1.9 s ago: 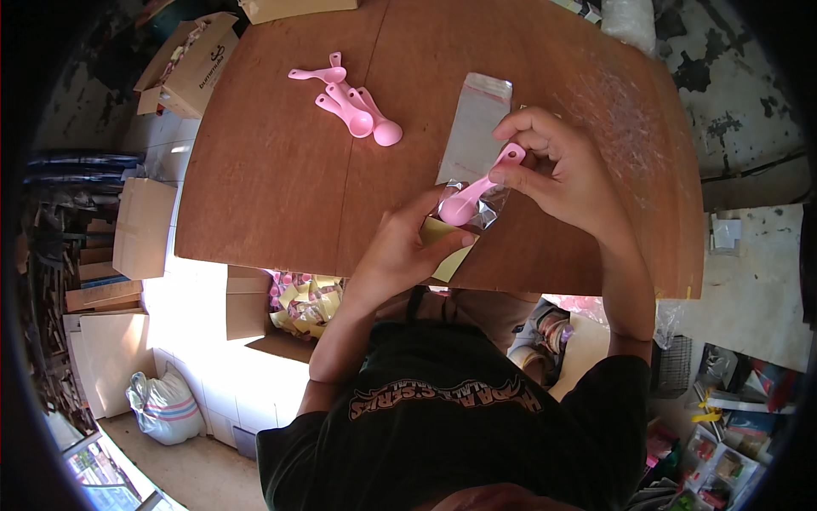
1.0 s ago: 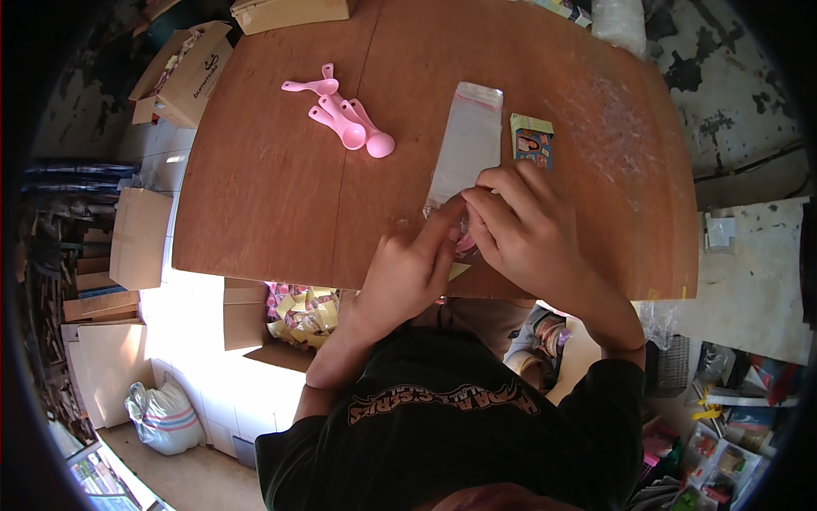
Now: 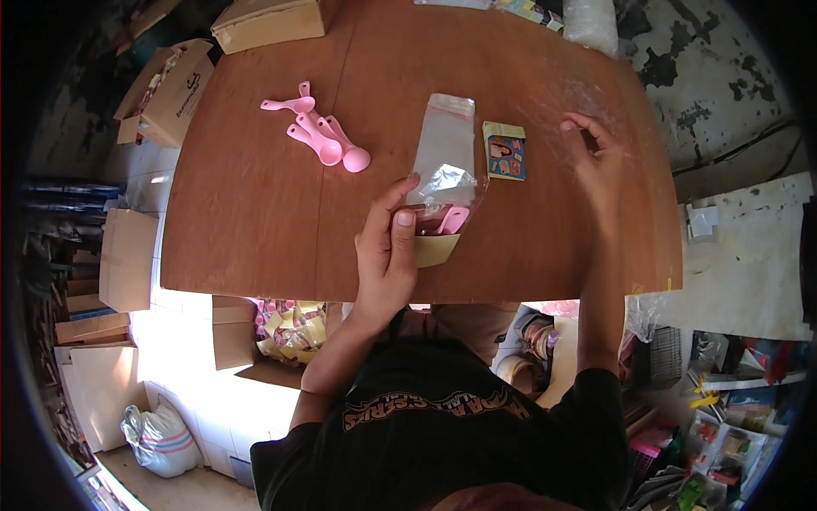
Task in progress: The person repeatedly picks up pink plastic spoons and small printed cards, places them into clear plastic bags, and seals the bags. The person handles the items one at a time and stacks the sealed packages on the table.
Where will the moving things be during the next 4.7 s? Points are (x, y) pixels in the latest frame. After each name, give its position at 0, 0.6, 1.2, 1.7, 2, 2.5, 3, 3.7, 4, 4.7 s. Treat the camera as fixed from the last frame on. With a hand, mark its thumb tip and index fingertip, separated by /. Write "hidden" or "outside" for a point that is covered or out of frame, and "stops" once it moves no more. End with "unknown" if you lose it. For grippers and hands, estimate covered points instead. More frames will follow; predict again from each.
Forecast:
pink plastic spoon: (452, 222) (445, 180) (441, 200) (441, 201) (439, 206) (438, 213) (369, 311) hidden hidden hidden
clear plastic bag: (446, 211) (448, 191) (444, 210) (440, 226) (438, 243) (438, 248) (360, 327) hidden hidden hidden
yellow-backed printed card: (434, 249) (439, 242) (445, 235) (439, 244) (438, 255) (438, 259) (359, 332) hidden hidden hidden
clear plastic bag: (447, 138) (447, 138) (447, 138) (447, 138) (447, 138) (447, 138) (447, 138) (447, 138) (435, 163) (426, 253)
left hand: (406, 213)/(412, 186) (462, 235)/(432, 150) (436, 206)/(427, 168) (411, 192)/(416, 181) (403, 205)/(417, 196) (397, 215)/(414, 205) (354, 325)/(366, 310) (294, 348)/(291, 331) (386, 369)/(400, 351) (421, 238)/(421, 224)
right hand: (563, 127)/(564, 116) (483, 165)/(481, 155) (456, 195)/(449, 188) (471, 197)/(462, 184) (479, 208)/(464, 204) (479, 221)/(466, 213) (453, 208)/(455, 197) (446, 203)/(448, 194) (458, 181)/(458, 180) (494, 190)/(492, 177)

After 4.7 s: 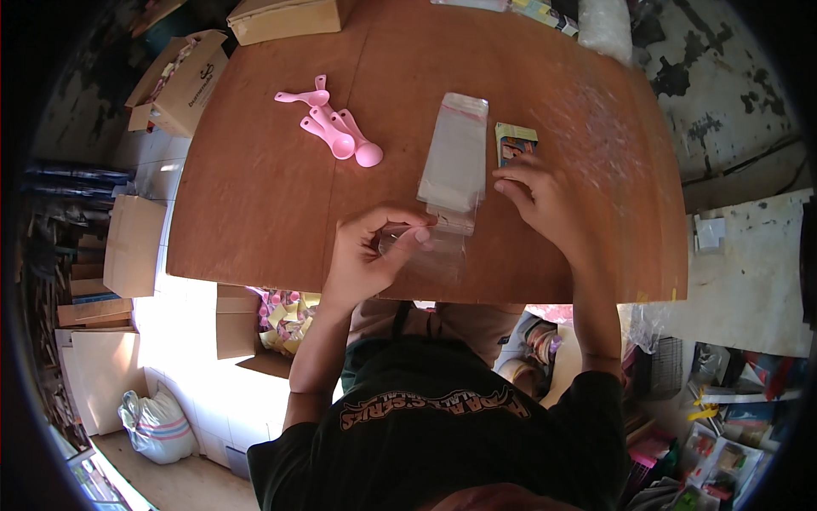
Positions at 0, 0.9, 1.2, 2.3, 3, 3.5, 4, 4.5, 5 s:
clear plastic bag: (428, 249) (426, 234) (404, 234) (276, 205) (264, 193) (332, 187) (458, 216) (492, 209) (480, 238)
yellow-backed printed card: (517, 143) (474, 178) (459, 205) (386, 239) (329, 244) (383, 244) (444, 252) (457, 243) (470, 258)
pink plastic spoon: (305, 97) (305, 97) (305, 97) (305, 97) (276, 102) (450, 95) (475, 174) (471, 214) hidden
left hand: (425, 237)/(426, 223) (433, 228)/(437, 223) (436, 232)/(439, 224) (393, 229)/(365, 179) (333, 225)/(318, 199) (393, 228)/(381, 196) (457, 241)/(447, 210) (469, 254)/(453, 197) (468, 214)/(460, 169)
right hand: (500, 191)/(498, 178) (526, 172)/(524, 161) (497, 185)/(496, 178) (402, 195)/(388, 197) (283, 101)/(284, 95) (457, 75)/(462, 47) (493, 165)/(507, 123) (492, 197)/(485, 186) (508, 199)/(505, 183)

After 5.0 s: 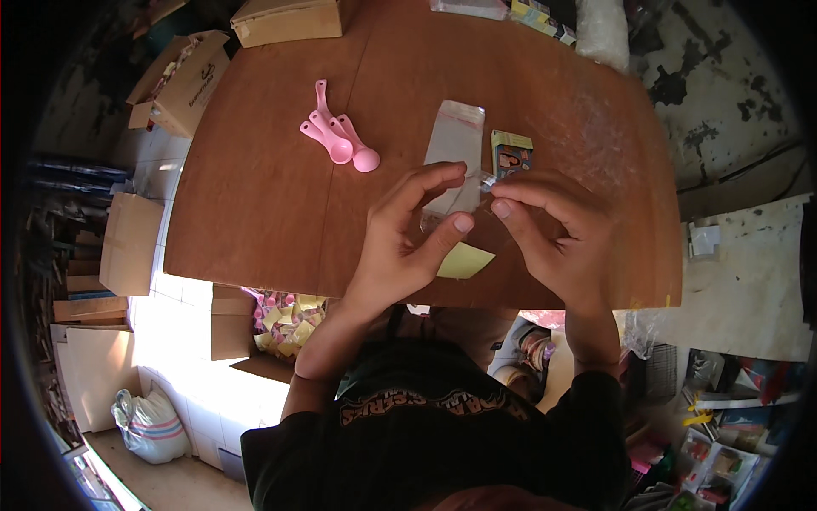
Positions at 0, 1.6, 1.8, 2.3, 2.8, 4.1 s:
clear plastic bag: (465, 227) (454, 223) (462, 217) (447, 207) (447, 218) (445, 247)
yellow-backed printed card: (465, 261) (435, 247) (449, 235) (458, 223) (446, 241) (445, 254)
left hand: (463, 218)/(457, 174) (418, 212)/(426, 191) (430, 202)/(441, 190) (449, 222)/(454, 183) (430, 202)/(440, 186) (429, 240)/(428, 218)
right hand: (503, 203)/(500, 188) (609, 149)/(612, 141) (488, 221)/(483, 182) (462, 197)/(464, 183) (471, 196)/(462, 187) (470, 242)/(466, 215)

